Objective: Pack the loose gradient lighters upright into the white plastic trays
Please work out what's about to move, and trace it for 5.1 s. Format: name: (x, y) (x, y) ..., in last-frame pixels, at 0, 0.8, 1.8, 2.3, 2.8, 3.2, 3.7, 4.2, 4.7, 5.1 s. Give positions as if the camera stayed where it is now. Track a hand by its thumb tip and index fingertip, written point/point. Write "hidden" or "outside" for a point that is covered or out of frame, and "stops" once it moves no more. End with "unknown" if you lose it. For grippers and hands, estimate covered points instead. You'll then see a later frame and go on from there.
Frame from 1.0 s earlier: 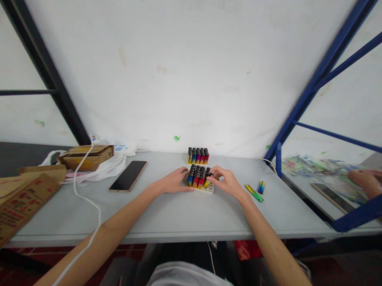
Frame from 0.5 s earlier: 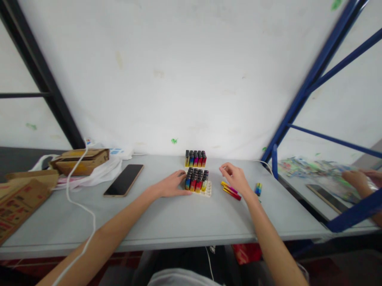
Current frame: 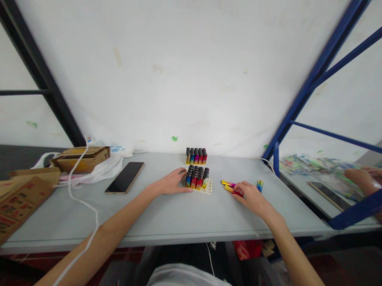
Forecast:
red-yellow gradient lighter: (233, 191) (226, 165) (217, 173) (216, 174) (217, 168) (210, 182) (205, 185) stops
magenta-yellow gradient lighter: (229, 184) (229, 184) (229, 184) (229, 184) (229, 184) (229, 184) (229, 184) (227, 184) (227, 183) (225, 173)
right hand: (235, 194)/(234, 194) (225, 153)/(224, 160) (215, 166)/(217, 175) (213, 166)/(215, 177) (217, 160)/(210, 166) (209, 176)/(212, 178) (203, 183)/(209, 186) (206, 186)/(213, 189) (229, 186)/(230, 186) (221, 171)/(223, 174)

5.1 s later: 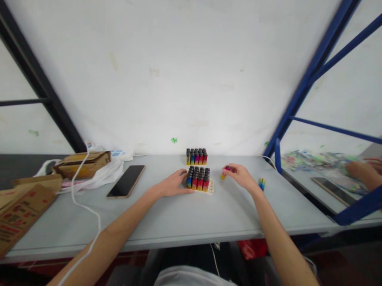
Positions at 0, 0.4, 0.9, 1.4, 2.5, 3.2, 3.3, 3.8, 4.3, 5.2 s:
magenta-yellow gradient lighter: (225, 172) (221, 172) (220, 170) (220, 169) (215, 172) (212, 175) stops
green-yellow gradient lighter: (255, 191) (255, 191) (255, 191) (255, 191) (255, 191) (255, 191) (253, 189) (243, 177) (226, 168) (221, 170)
right hand: (222, 170)/(224, 173) (219, 160)/(216, 167) (212, 167)/(217, 176) (212, 166)/(217, 177) (212, 169)/(217, 177) (215, 178)/(215, 176) (226, 173)/(225, 171) (241, 180)/(245, 182) (222, 165)/(229, 167) (214, 170)/(220, 178)

